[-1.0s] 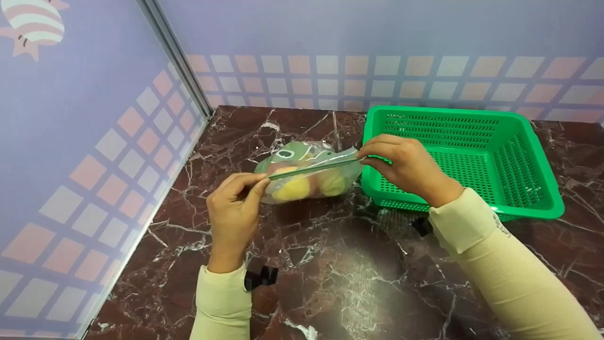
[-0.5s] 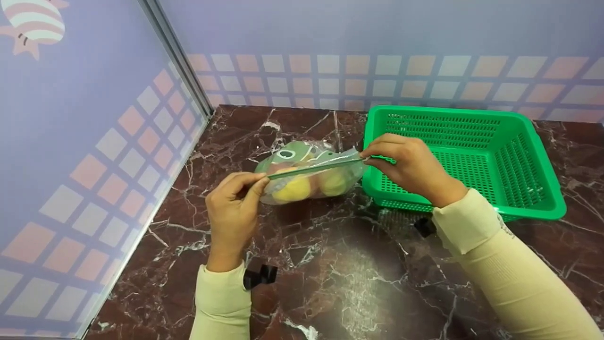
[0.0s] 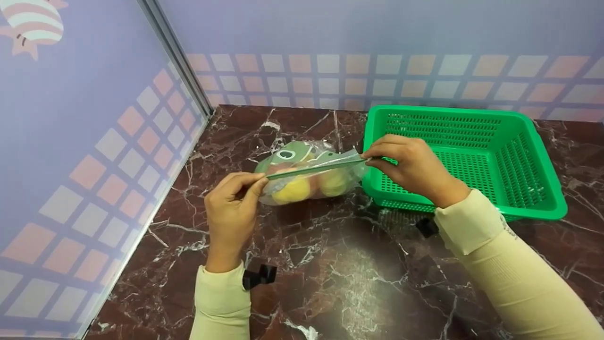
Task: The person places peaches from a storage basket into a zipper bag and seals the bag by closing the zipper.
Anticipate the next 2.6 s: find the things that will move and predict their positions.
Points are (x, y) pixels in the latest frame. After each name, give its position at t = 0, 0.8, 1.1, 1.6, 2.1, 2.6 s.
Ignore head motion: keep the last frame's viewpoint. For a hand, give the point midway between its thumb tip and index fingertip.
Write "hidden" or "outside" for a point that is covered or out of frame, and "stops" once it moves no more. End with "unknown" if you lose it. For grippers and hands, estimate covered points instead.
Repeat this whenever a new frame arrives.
left hand: (263, 174) (263, 175) (263, 175) (249, 177) (249, 174) (241, 165)
right hand: (362, 159) (364, 160) (365, 160) (381, 158) (382, 155) (377, 148)

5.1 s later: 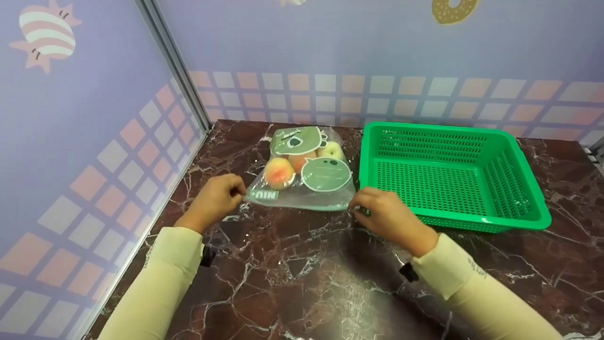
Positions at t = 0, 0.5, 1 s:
left hand: (239, 192) (245, 211) (246, 212)
right hand: (348, 207) (352, 228) (351, 230)

